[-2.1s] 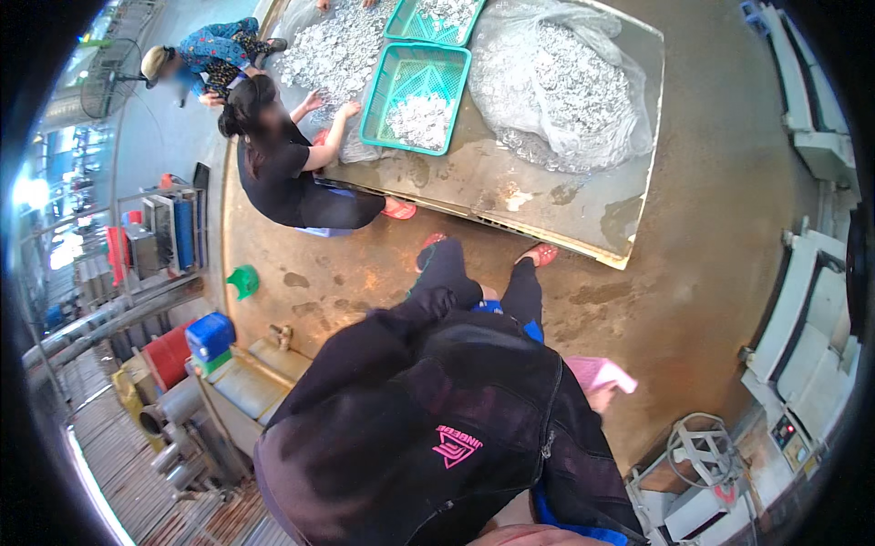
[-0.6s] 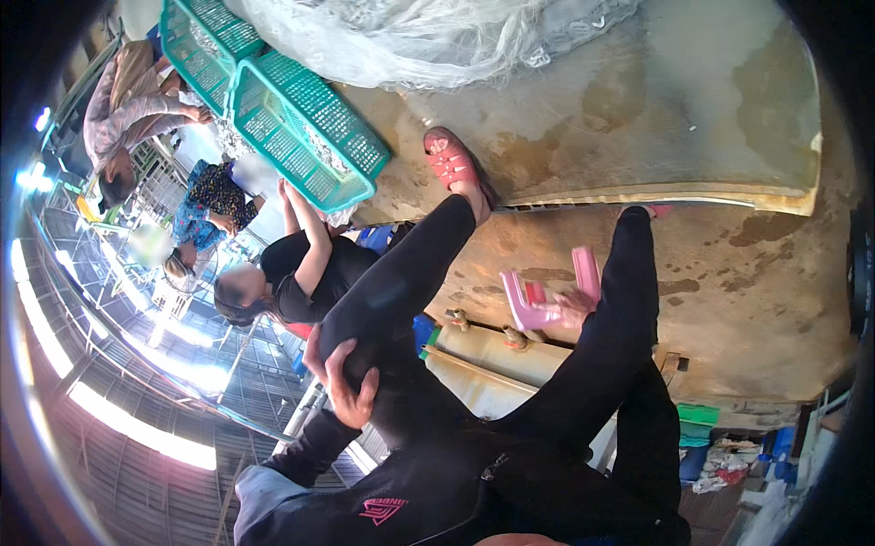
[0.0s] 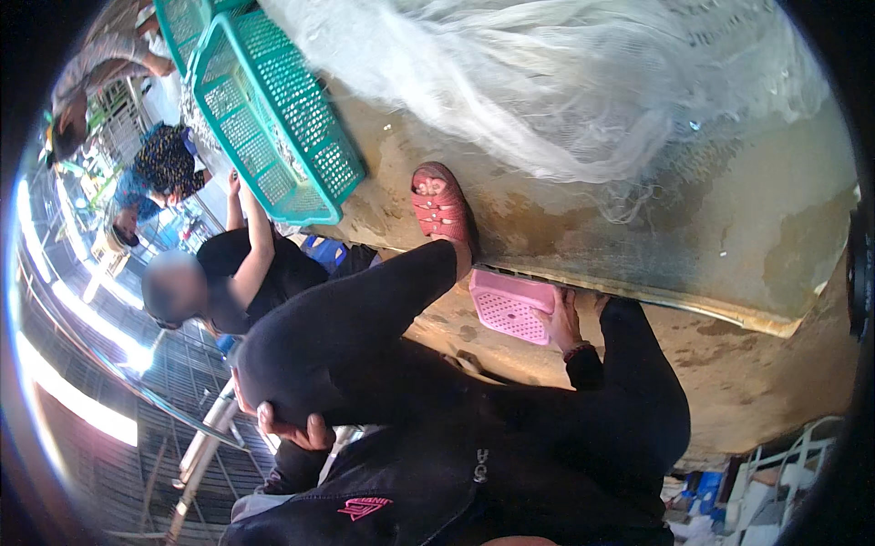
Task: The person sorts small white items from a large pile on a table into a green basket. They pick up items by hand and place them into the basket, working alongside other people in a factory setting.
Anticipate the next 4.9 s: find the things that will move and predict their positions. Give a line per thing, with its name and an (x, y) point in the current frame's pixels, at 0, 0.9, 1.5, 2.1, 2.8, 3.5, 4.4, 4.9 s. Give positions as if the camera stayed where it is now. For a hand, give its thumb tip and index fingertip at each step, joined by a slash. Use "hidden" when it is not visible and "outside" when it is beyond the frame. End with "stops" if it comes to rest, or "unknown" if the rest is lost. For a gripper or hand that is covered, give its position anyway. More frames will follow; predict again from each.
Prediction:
small pink plastic stool: (514, 306) (492, 321) stops
white mesh net: (547, 82) (547, 82) outside (520, 166) (489, 138) (326, 253) (668, 120) (699, 136)
left hand: (313, 414)/(259, 402) (238, 302)/(264, 258) outside (457, 231)/(468, 222) (410, 177)/(404, 149) (312, 268)/(313, 251) (481, 189)/(493, 164) (464, 64)/(462, 23)
right hand: (534, 312)/(554, 282) (676, 310)/(699, 294) (685, 438)/(705, 396) (565, 181)/(542, 121) (758, 251)/(757, 256) (646, 101)/(652, 30) (590, 139)/(598, 128) (610, 161)/(617, 151)

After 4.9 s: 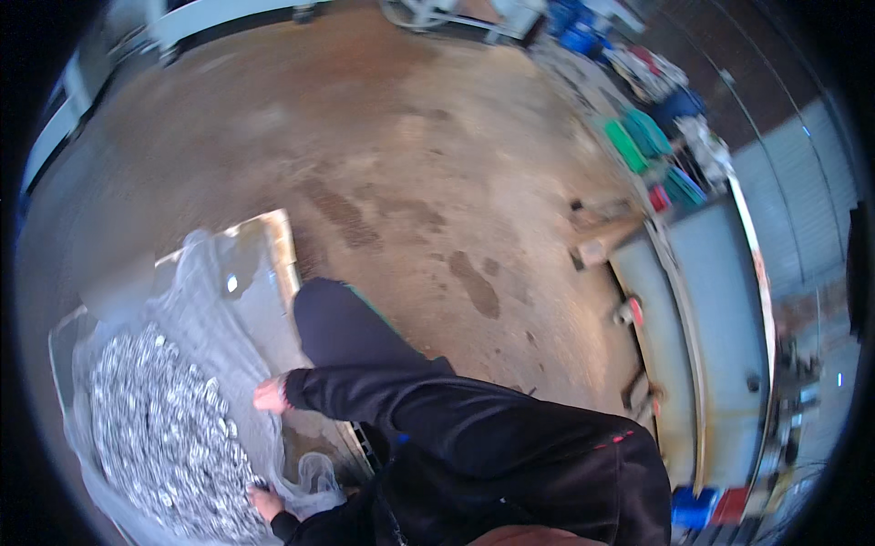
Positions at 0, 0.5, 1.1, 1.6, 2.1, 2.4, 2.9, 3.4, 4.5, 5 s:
white mesh net: (232, 362) (293, 516) stops
few small white buckles: hidden hidden (256, 520) (251, 494) (253, 484) (250, 499) hidden hidden hidden hidden
left hand: (272, 487)/(246, 485) (274, 487)/(267, 495) (258, 524)/(252, 518) (259, 503)/(251, 499) (267, 500)/(258, 498) (256, 518)/(249, 506) outside (256, 498)/(248, 498) (248, 518)/(251, 511) (274, 486)/(274, 493)
right hand: (272, 407)/(267, 403) (247, 418)/(223, 388) (247, 475)/(221, 477) (249, 486)/(240, 485) (257, 471)/(252, 474) (244, 490)/(237, 490) (220, 444)/(181, 439) (257, 442)/(242, 455) (230, 437)/(228, 436) (258, 435)/(232, 432)

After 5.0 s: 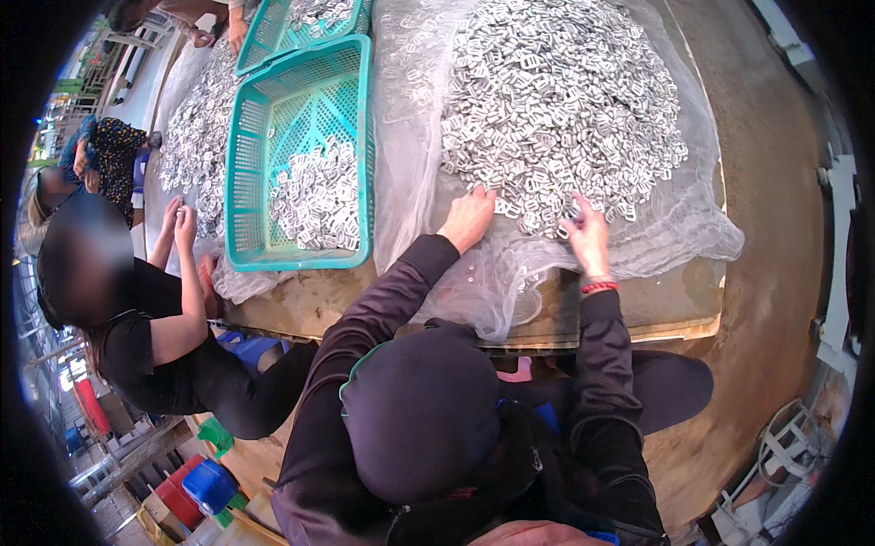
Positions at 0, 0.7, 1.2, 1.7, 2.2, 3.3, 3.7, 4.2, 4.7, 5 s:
few small white buckles: (574, 214) (583, 221) (571, 220) (535, 209) (537, 223) hidden hidden hidden hidden hidden
few small white buckles: hidden hidden hidden hidden hidden hidden (586, 214) (573, 234) (582, 252) (602, 233)
left hand: (495, 210)/(485, 203) (532, 223)/(525, 208) (532, 204)/(522, 202) (529, 211)/(532, 199) (527, 223)/(538, 217) (275, 153)/(262, 141) (530, 226)/(534, 213) (506, 178)/(509, 183) (559, 199)/(556, 193) (589, 202)/(587, 199)
right hand: (560, 226)/(572, 196) (580, 220)/(578, 211) (559, 221)/(564, 202) (547, 217)/(547, 206) (557, 224)/(557, 212) (555, 233)/(565, 198) (579, 212)/(581, 199) (553, 246)/(572, 227) (571, 254)/(584, 238) (614, 229)/(617, 230)

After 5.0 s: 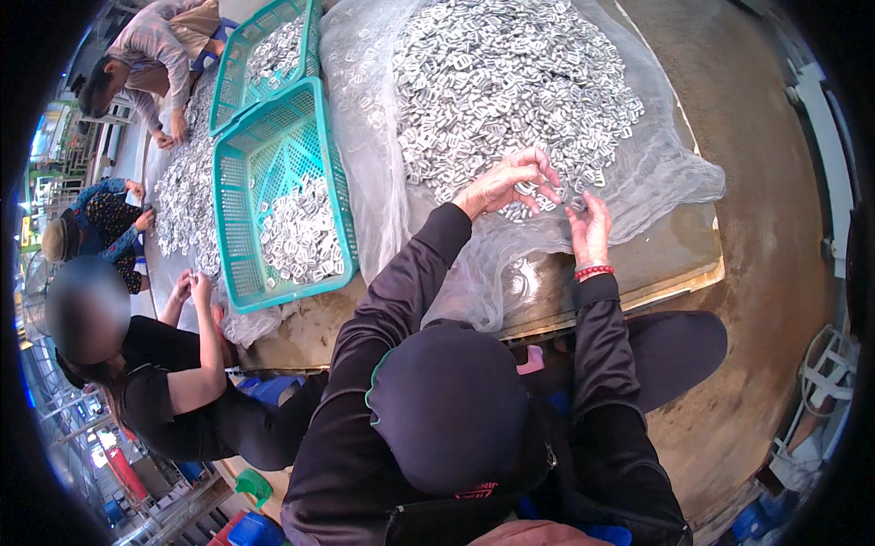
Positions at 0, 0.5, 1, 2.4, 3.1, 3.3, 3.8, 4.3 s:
few small white buckles: (576, 205) (591, 200) (542, 192) hidden hidden hidden hidden hidden
small white buckle: hidden hidden hidden hidden hidden (281, 243) (419, 199) (436, 205)
left hand: (545, 174)/(544, 172) (532, 187)/(529, 176) (539, 199)/(528, 190) (298, 243)/(293, 232) (307, 247)/(293, 241) (293, 243)/(282, 245) (416, 222)/(404, 205) (415, 220)/(409, 209)
right hand: (586, 198)/(589, 198) (604, 201)/(596, 182) (558, 184)/(548, 167) (549, 220)/(540, 191) (448, 229)/(444, 205) (497, 220)/(490, 203) (438, 197)/(434, 192) (451, 194)/(448, 192)

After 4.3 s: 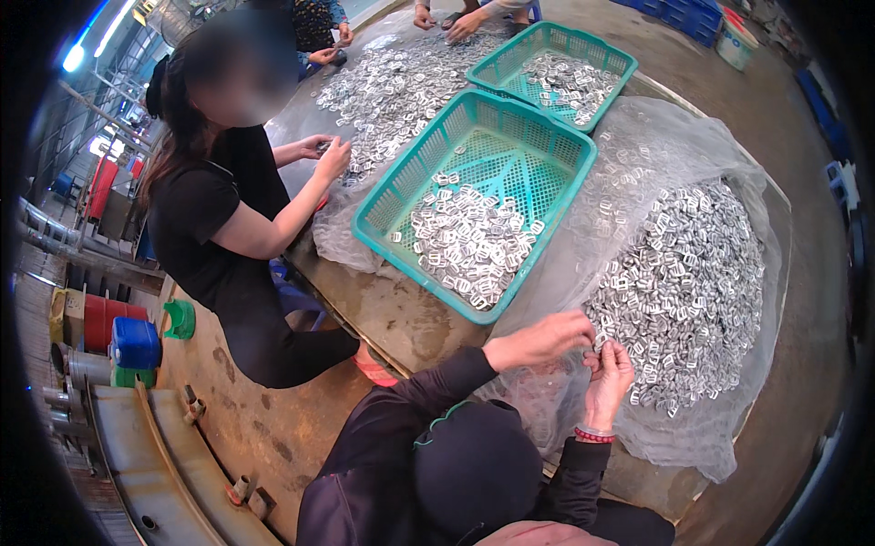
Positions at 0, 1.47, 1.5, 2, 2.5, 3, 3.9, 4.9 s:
small white buckle: (599, 344) (631, 384) (631, 384) (631, 392) (635, 394) (638, 391) hidden hidden
left hand: (583, 343)/(589, 333) (628, 388)/(627, 385) (628, 388)/(627, 385) (628, 394)/(634, 395) (626, 400)/(645, 385) (629, 400)/(649, 380) (594, 294)/(604, 291) (612, 297)/(618, 305)
right hand: (609, 344)/(607, 340) (639, 390)/(640, 380) (639, 390)/(638, 381) (635, 399)/(635, 389) (639, 401)/(639, 391) (640, 400)/(641, 391) (647, 378)/(678, 357) (618, 363)/(633, 347)

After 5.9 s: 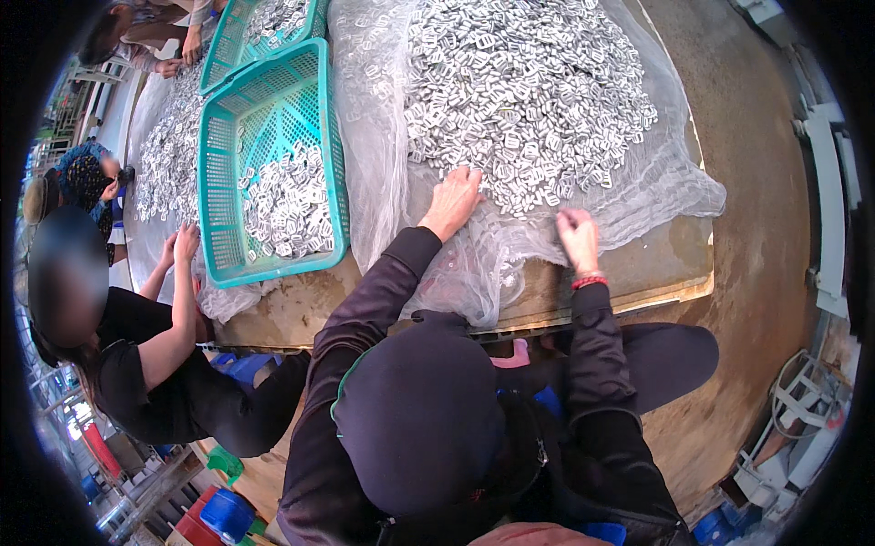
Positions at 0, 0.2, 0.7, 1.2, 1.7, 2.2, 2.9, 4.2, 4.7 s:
few small white buckles: (569, 221) (570, 189) (525, 166) (503, 171) (506, 174) (501, 173) (515, 176) (528, 181) (503, 185)
left hand: (483, 198)/(474, 183) (474, 160)/(461, 160) (478, 174)/(481, 170) (497, 176)/(494, 171) (497, 184)/(497, 169) (481, 169)/(484, 163) (467, 159)/(468, 154) (477, 193)/(481, 157) (483, 188)/(484, 178)
right hand: (559, 217)/(562, 210) (565, 193)/(580, 171) (524, 172)/(536, 140) (512, 173)/(514, 151) (515, 180)/(519, 170) (505, 181)/(504, 172) (526, 167)/(522, 154) (524, 176)/(526, 170) (518, 182)/(515, 165)

